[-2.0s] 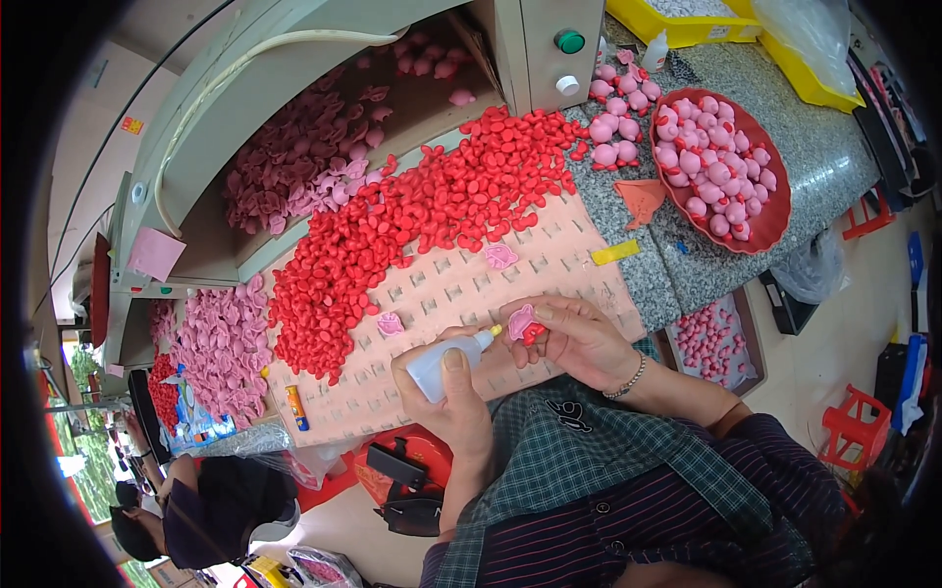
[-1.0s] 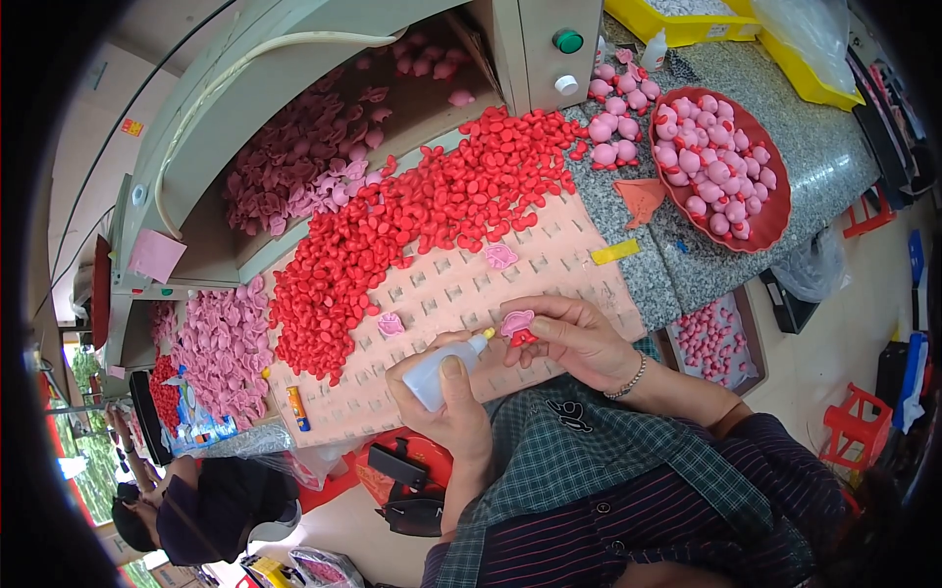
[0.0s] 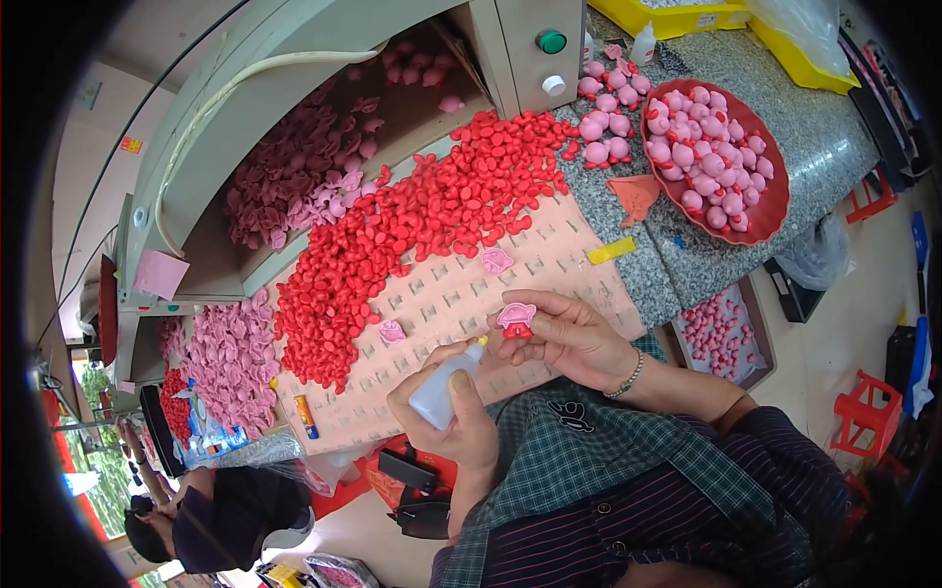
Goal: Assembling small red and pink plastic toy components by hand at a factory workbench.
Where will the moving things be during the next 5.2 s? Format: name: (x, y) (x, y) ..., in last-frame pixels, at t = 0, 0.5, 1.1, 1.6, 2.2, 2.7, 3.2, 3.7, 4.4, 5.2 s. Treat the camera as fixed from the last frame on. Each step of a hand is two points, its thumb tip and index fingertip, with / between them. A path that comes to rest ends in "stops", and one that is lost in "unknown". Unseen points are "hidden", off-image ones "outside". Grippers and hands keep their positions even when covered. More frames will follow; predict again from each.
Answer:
white glue bottle with yellow nozzle: (445, 387) (446, 385) (449, 384) (454, 383) (461, 388) (463, 386) (468, 386) (465, 383) (470, 370) (472, 368)
left hand: (456, 368)/(432, 370) (457, 371)/(433, 369) (461, 369)/(436, 367) (465, 366)/(439, 367) (479, 369)/(447, 372) (481, 365)/(450, 370) (485, 368)/(457, 368) (487, 362)/(452, 365) (479, 357)/(457, 356) (484, 355)/(460, 353)

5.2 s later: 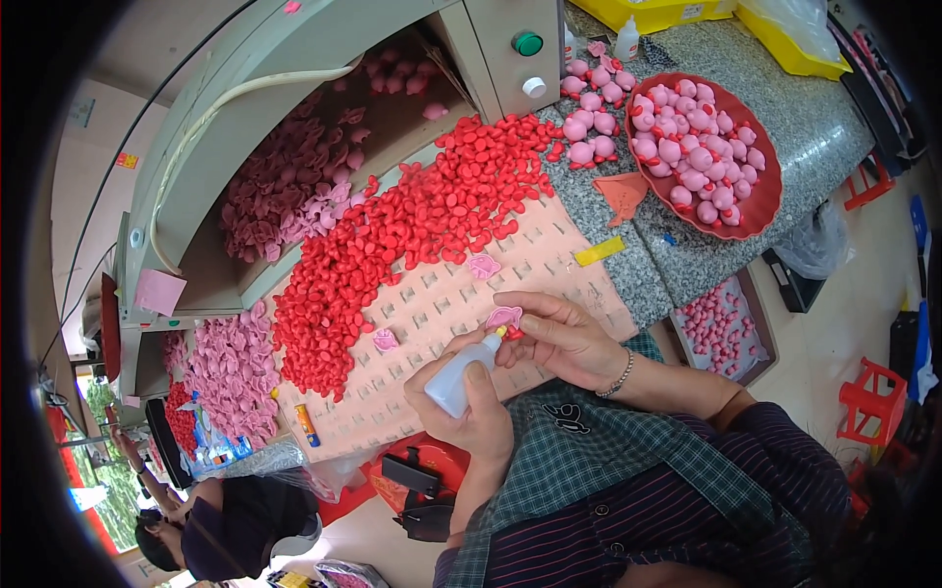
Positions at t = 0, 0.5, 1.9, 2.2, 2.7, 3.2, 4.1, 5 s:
white glue bottle with yellow nozzle: (461, 375) (456, 379) (468, 391) (464, 389) (452, 390) (460, 390) (420, 349) (441, 302)
pink toy half with red feet: (505, 320) (503, 319) (505, 317) (506, 314) (509, 304) (510, 305) (513, 307) (528, 306)
pink toy half shell: (386, 340) (386, 340) (386, 340) (386, 340) (386, 340) (386, 340) (386, 340) (405, 348)
left hand: (472, 361)/(448, 360) (467, 366)/(446, 365) (483, 372)/(458, 370) (480, 374)/(454, 369) (460, 377)/(437, 375) (471, 376)/(444, 375) (400, 364)/(407, 341) (410, 347)/(377, 332)
right hand: (530, 321)/(495, 302) (527, 317)/(494, 300) (529, 317)/(497, 297) (529, 313)/(499, 293) (535, 305)/(504, 281) unknown

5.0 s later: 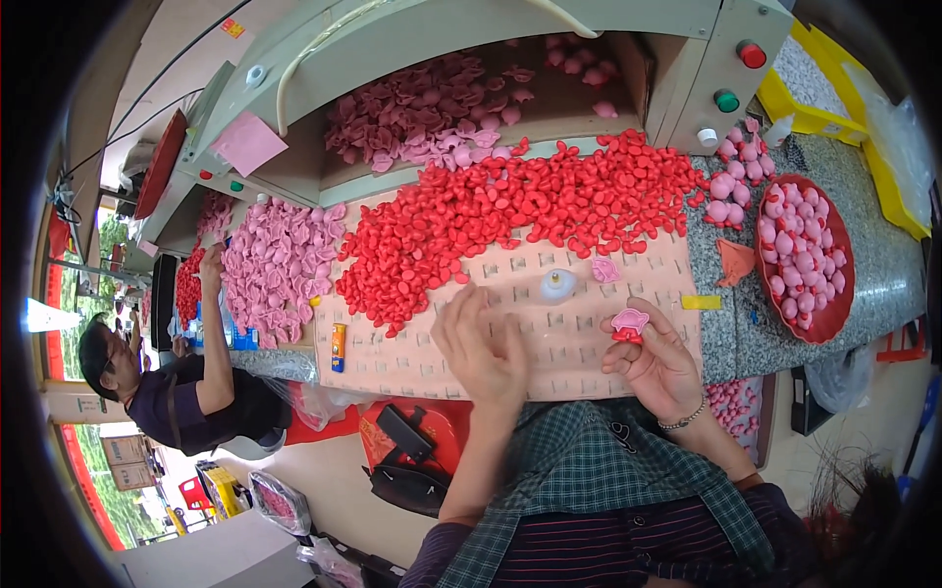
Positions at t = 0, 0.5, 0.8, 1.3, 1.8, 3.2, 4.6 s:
pink toy half with red feet: (629, 323) (607, 341) (600, 345) (580, 354) (571, 369) (568, 372) (579, 361)
pink toy half shell: (498, 314) (503, 322) (496, 327) (510, 329) (552, 370) (572, 366) (585, 353)
left hand: (501, 315)/(483, 287) (503, 330)/(501, 309) (499, 338)/(493, 310) (509, 341)/(507, 317) (541, 384)/(547, 350) (554, 383)/(575, 353) (583, 355)/(582, 335)
right hand: (651, 325)/(630, 296) (633, 343)/(606, 318) (627, 343)/(597, 321) (605, 350)/(572, 334) (596, 361)/(561, 354) (587, 370)/(554, 359) (594, 354)/(565, 340)

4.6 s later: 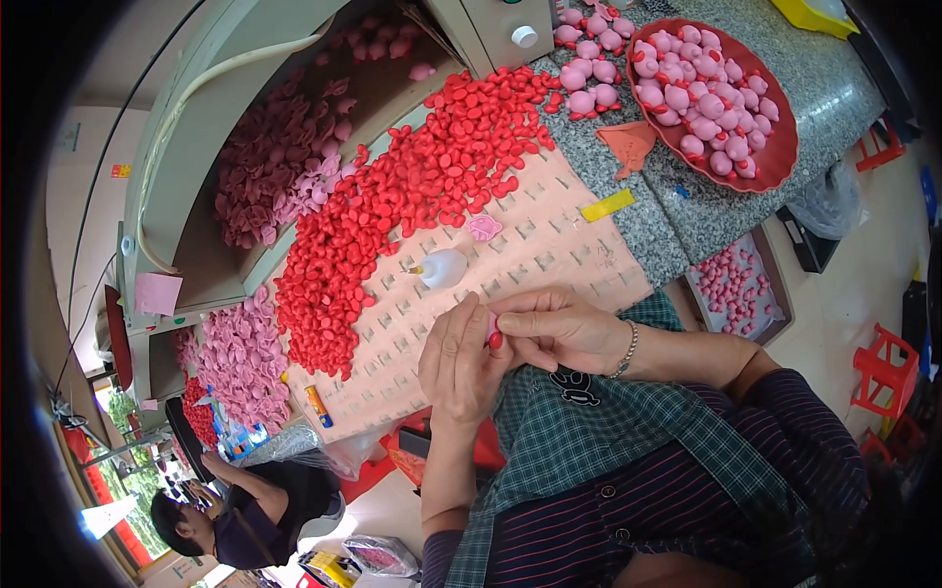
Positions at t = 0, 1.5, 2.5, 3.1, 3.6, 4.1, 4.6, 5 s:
pink toy half with red feet: (495, 331) (504, 327) (501, 346) (502, 353) (494, 355) (496, 356) (495, 322) (508, 331)
pink toy half shell: (490, 323) (500, 320) (494, 350) (497, 353) (491, 360) (494, 361) (491, 315) (502, 323)
left hand: (496, 323)/(479, 307) (511, 351)/(470, 315) (483, 366)/(476, 356) (492, 355)/(484, 349) (500, 366)/(460, 340) (499, 375)/(467, 349) (510, 335)/(465, 307) (522, 331)/(487, 315)
right hand: (508, 317)/(476, 315) (518, 322)/(486, 315) (504, 374)/(475, 336) (507, 364)/(482, 344) (506, 371)/(481, 347) (506, 376)/(483, 353) (512, 317)/(480, 307) (514, 307)/(491, 312)

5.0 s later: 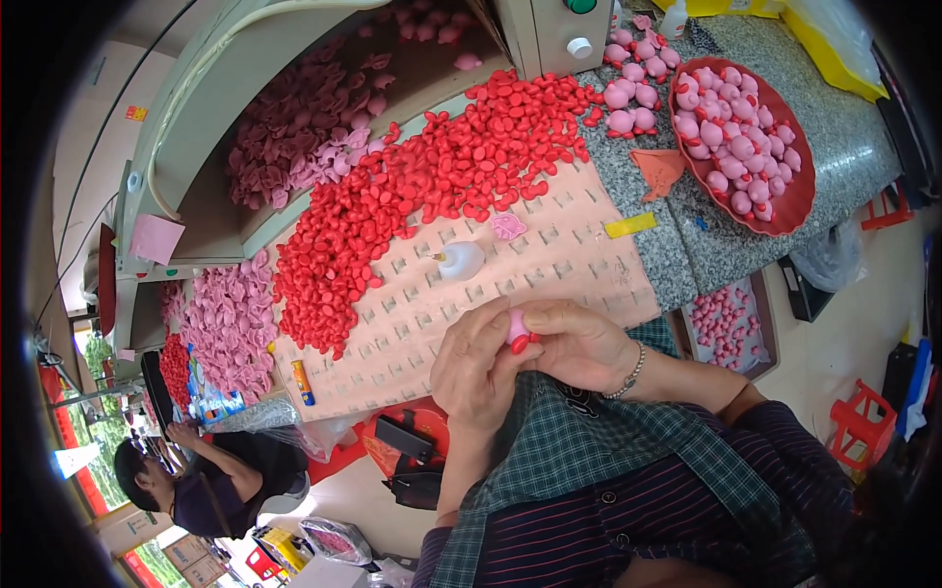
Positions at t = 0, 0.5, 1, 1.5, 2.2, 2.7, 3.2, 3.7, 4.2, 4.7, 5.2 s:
pink toy half with red feet: (520, 332) (523, 351) (525, 350) (528, 342) (503, 345) (499, 343) stops
pink toy half shell: (515, 323) (514, 349) (516, 349) (518, 340) (493, 342) (489, 339) stops
left hand: (533, 334)/(504, 313) (534, 354)/(513, 331) (533, 355)/(513, 333) (520, 349)/(516, 326) (492, 354)/(483, 329) (508, 351)/(484, 323) (507, 348)/(483, 323) stops
right hand: (529, 310)/(505, 311) (529, 325)/(514, 337) (527, 322)/(509, 333) (529, 320)/(491, 324) (507, 324)/(480, 324) stops

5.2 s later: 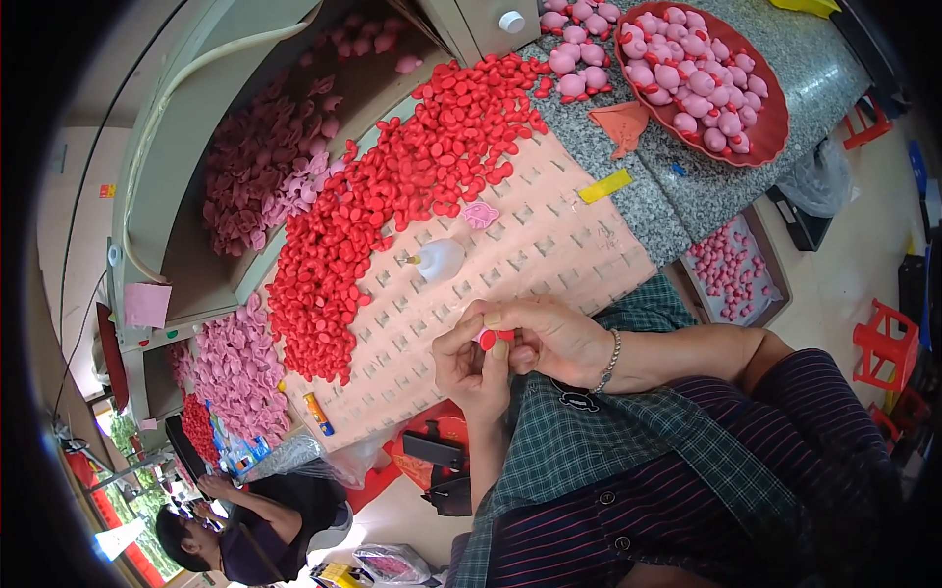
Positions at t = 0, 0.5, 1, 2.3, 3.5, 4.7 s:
pink toy half with red feet: (492, 338) (491, 328) (487, 335) (478, 337) (483, 340) (459, 327)
left hand: (499, 340)/(471, 321) (502, 331)/(469, 310) (501, 335)/(466, 319) (488, 334)/(458, 319) (495, 342)/(464, 327) (466, 333)/(446, 309)
right hand: (494, 314)/(471, 318) (492, 305)/(472, 307) (491, 312)/(475, 319) (480, 315)/(457, 316) (482, 319)/(471, 328) (473, 309)/(456, 313)

